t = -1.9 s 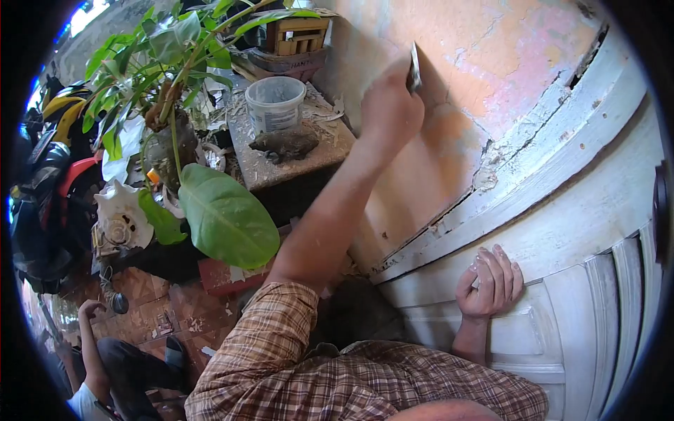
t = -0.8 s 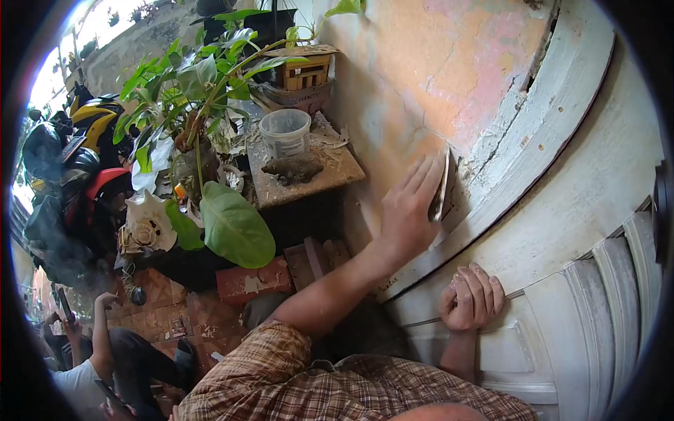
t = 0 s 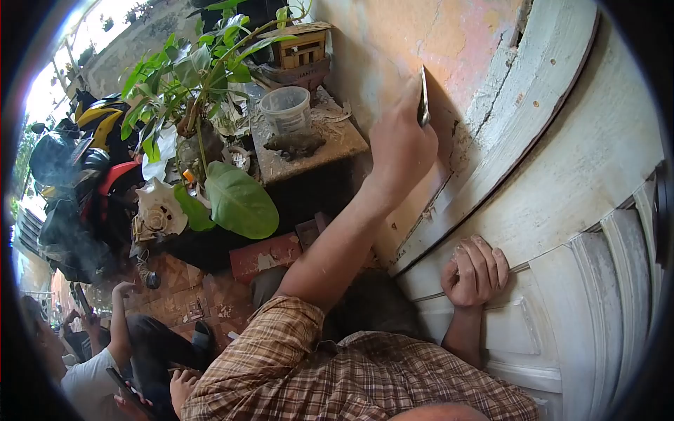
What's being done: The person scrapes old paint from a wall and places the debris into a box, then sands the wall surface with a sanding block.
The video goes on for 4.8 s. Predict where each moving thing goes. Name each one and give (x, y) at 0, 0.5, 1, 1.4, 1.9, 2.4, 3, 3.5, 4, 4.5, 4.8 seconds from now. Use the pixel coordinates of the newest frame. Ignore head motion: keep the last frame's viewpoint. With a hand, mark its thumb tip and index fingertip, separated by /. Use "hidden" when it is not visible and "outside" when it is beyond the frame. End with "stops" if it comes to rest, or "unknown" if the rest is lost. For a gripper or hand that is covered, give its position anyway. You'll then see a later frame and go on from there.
flat sanding block: (423, 97) (445, 111) (444, 105) (444, 109) (417, 70) (379, 46) (405, 158) (452, 113) (455, 81) (431, 41) (367, 71)
left hand: (417, 124)/(419, 86) (434, 140)/(439, 113) (433, 126)/(437, 110) (435, 132)/(437, 94) (406, 90)/(410, 76) (381, 66)/(384, 52) (398, 175)/(405, 136) (432, 124)/(449, 78) (441, 102)/(448, 81) (424, 65)/(421, 44) (369, 81)/(365, 75)

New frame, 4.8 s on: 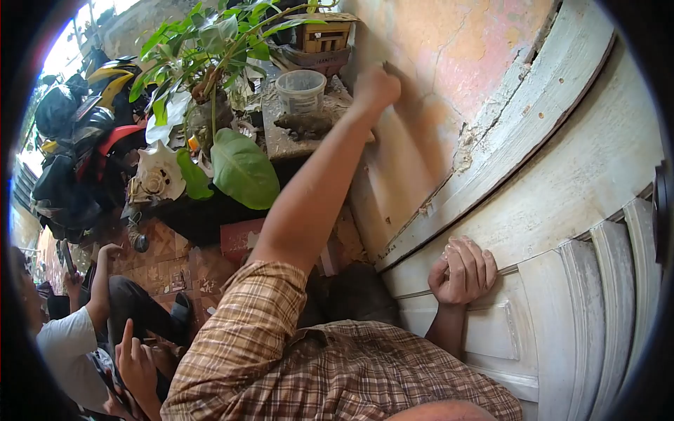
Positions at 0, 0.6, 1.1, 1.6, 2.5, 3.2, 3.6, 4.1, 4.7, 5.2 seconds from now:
flat sanding block: (385, 66) (425, 172) (425, 138) (430, 134) (422, 112) (428, 139) (434, 135) (415, 141) (442, 144) (441, 190)
left hand: (386, 77)/(383, 70) (417, 180)/(422, 145) (415, 157)/(423, 126) (421, 154)/(426, 120) (416, 132)/(422, 103) (420, 160)/(423, 142) (424, 155)/(425, 126) (409, 161)/(409, 138) (431, 160)/(433, 121) (434, 212)/(434, 172)

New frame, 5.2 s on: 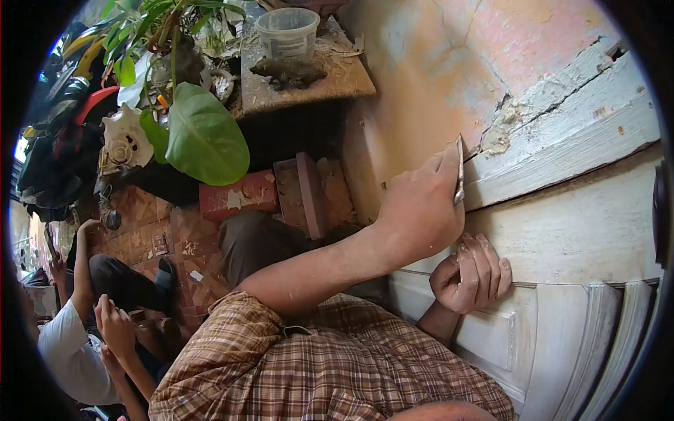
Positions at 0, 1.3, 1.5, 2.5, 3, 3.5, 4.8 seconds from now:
flat sanding block: (460, 172) (461, 188) (455, 172) (462, 184) (453, 162) (463, 184) (452, 137)
left hand: (448, 197)/(454, 147) (448, 206)/(457, 157) (443, 195)/(451, 147) (446, 196)/(456, 148) (442, 181)/(450, 139) (447, 197)/(460, 153) (436, 164)/(445, 113)

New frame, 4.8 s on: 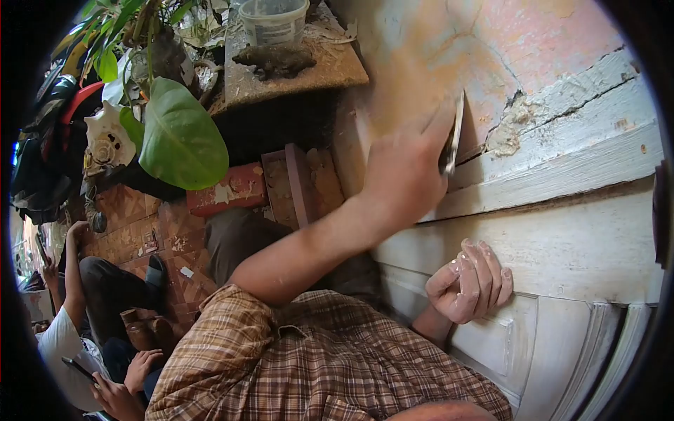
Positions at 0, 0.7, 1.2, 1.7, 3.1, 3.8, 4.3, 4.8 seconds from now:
flat sanding block: (454, 134) (383, 138) hidden hidden (466, 153) (483, 169) (464, 111) (456, 151)
left hand: (435, 162)/(447, 107) (397, 141)/(402, 103) (429, 155)/(470, 105) (419, 147)/(463, 103) (447, 166)/(473, 115) (466, 173)/(495, 120) (448, 132)/(468, 76) (430, 169)/(463, 118)

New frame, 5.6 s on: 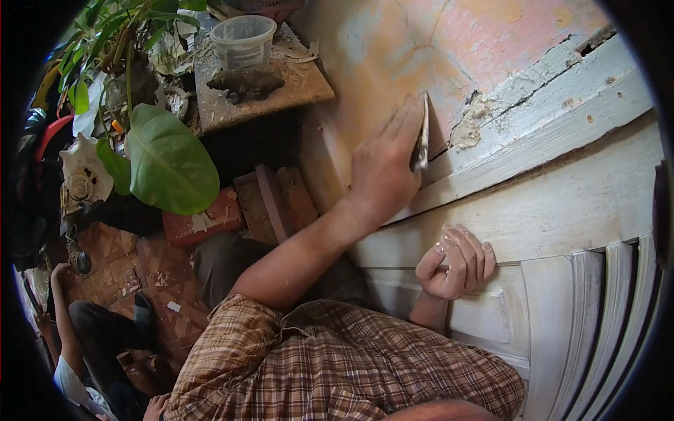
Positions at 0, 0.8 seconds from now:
flat sanding block: (423, 134) (384, 122)
left hand: (408, 152)/(421, 98) (368, 138)/(376, 95)

